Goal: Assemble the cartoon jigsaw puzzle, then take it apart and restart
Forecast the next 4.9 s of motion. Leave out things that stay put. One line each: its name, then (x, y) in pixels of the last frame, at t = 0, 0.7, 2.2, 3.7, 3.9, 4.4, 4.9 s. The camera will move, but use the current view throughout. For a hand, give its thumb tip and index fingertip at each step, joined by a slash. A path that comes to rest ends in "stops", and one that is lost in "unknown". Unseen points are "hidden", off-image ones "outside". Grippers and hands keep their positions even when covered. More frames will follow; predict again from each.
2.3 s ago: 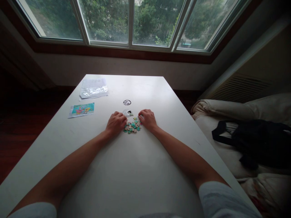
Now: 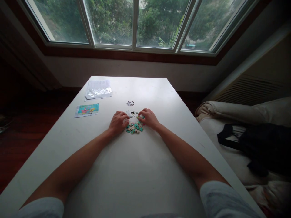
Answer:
left hand: (128, 120)/(130, 120) (129, 123)/(131, 123) (129, 126)/(130, 125) (125, 119)/(127, 119) (125, 118)/(126, 118) stops
right hand: (139, 118)/(139, 116) (138, 126)/(137, 123) (141, 126)/(142, 125) (140, 121)/(140, 120) (142, 120)/(141, 119) (144, 117)/(143, 118) (143, 120)/(142, 120)

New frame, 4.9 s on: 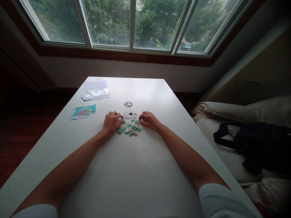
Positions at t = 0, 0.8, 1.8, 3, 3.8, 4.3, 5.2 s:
teal jigsaw piece: (141, 119) (147, 113) (143, 113) hidden hidden hidden hidden
left hand: (123, 119)/(123, 118) (123, 120)/(122, 119) (124, 120)/(124, 120) (127, 123)/(126, 123) (126, 123)/(128, 123) (132, 129)/(136, 128) (127, 122)/(129, 123)
right hand: (141, 122)/(140, 121) (149, 113)/(148, 113) (144, 114)/(143, 113) (138, 122)/(137, 120) (138, 123)/(137, 122) (138, 122)/(138, 122) (139, 125)/(139, 123)

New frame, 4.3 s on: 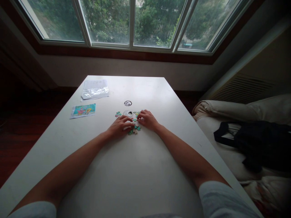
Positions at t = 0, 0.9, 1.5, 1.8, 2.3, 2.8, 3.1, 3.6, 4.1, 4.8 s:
teal jigsaw piece: hidden hidden (128, 119) (131, 121) (136, 117) (148, 113) (147, 112) (144, 111) (145, 112) (145, 114)
left hand: (131, 128)/(135, 127) (127, 121)/(129, 121) (126, 120)/(129, 120) (128, 122)/(130, 121) (126, 123)/(128, 122) (125, 122)/(127, 122) (124, 121)/(126, 122) (124, 121)/(126, 122) (125, 121)/(127, 121) (121, 119)/(125, 119)
right hand: (138, 120)/(138, 121) (138, 124)/(138, 122) (137, 124)/(137, 122) (132, 122)/(133, 122) (137, 118)/(137, 119) (150, 113)/(149, 113) (149, 114)/(147, 114) (146, 113)/(144, 111) (144, 114)/(143, 112) (131, 127)/(130, 125)

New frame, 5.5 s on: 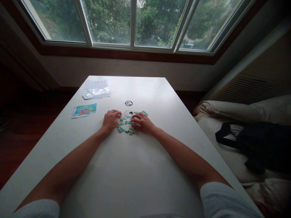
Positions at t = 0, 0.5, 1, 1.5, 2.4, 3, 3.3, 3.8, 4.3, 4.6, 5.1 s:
pink jigsaw piece: (119, 116) (118, 120) (116, 122) (116, 122) (116, 122) hidden hidden hidden hidden hidden hidden
left hand: (117, 115)/(122, 114) (120, 121)/(120, 119) (120, 124)/(120, 124) (120, 124)/(121, 124) (119, 123)/(118, 124) (119, 130)/(118, 128) (117, 127)/(114, 127) (114, 128)/(114, 127) (120, 132)/(120, 130) (121, 132)/(119, 130) (120, 129)/(117, 128)
right hand: (132, 126)/(131, 123) (134, 123)/(132, 121) (134, 123)/(132, 121) (134, 123)/(132, 121) (133, 123)/(132, 122) (133, 124)/(131, 122) (126, 134)/(123, 131) (126, 134)/(123, 131) (127, 130)/(126, 128) (130, 127)/(129, 128) (130, 129)/(130, 127)

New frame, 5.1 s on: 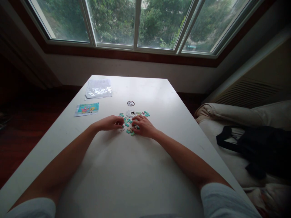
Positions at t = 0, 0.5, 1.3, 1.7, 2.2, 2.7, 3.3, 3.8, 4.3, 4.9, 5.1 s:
teal jigsaw piece: hidden (137, 118) (149, 117) hidden hidden hidden hidden hidden hidden hidden hidden
left hand: (123, 128)/(120, 127) (120, 123)/(119, 124) (113, 117)/(113, 118) (123, 125)/(123, 124) (122, 124)/(123, 125) (121, 124)/(122, 124) (120, 125)/(121, 125) (122, 121)/(122, 123) (128, 124)/(129, 125) (138, 131)/(137, 130) (137, 130)/(137, 131)
right hand: (133, 129)/(133, 127) (138, 119)/(136, 120) (149, 117)/(154, 119) (143, 124)/(144, 123) (138, 129)/(138, 127) (137, 125)/(136, 124) (141, 123)/(142, 124) (145, 128)/(145, 126) (144, 130)/(144, 127) (147, 127)/(149, 126) (149, 126)/(151, 125)

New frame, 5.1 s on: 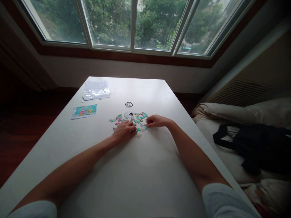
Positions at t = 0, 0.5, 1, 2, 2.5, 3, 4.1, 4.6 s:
teal jigsaw piece: hidden hidden hidden hidden hidden (133, 127) (149, 118) (147, 117)
left hand: (136, 132)/(135, 132) (136, 138)/(136, 138) (130, 137)/(135, 139) (133, 133)/(132, 133) (128, 133)/(129, 132) (127, 131)/(128, 130) (124, 130)/(128, 131) (125, 128)/(128, 129)
right hand: (148, 127)/(150, 126) (143, 131)/(143, 130) (144, 129)/(145, 128) (142, 138)/(143, 137) (137, 134)/(137, 132) (135, 131)/(134, 131) (151, 119)/(150, 118) (148, 118)/(148, 119)

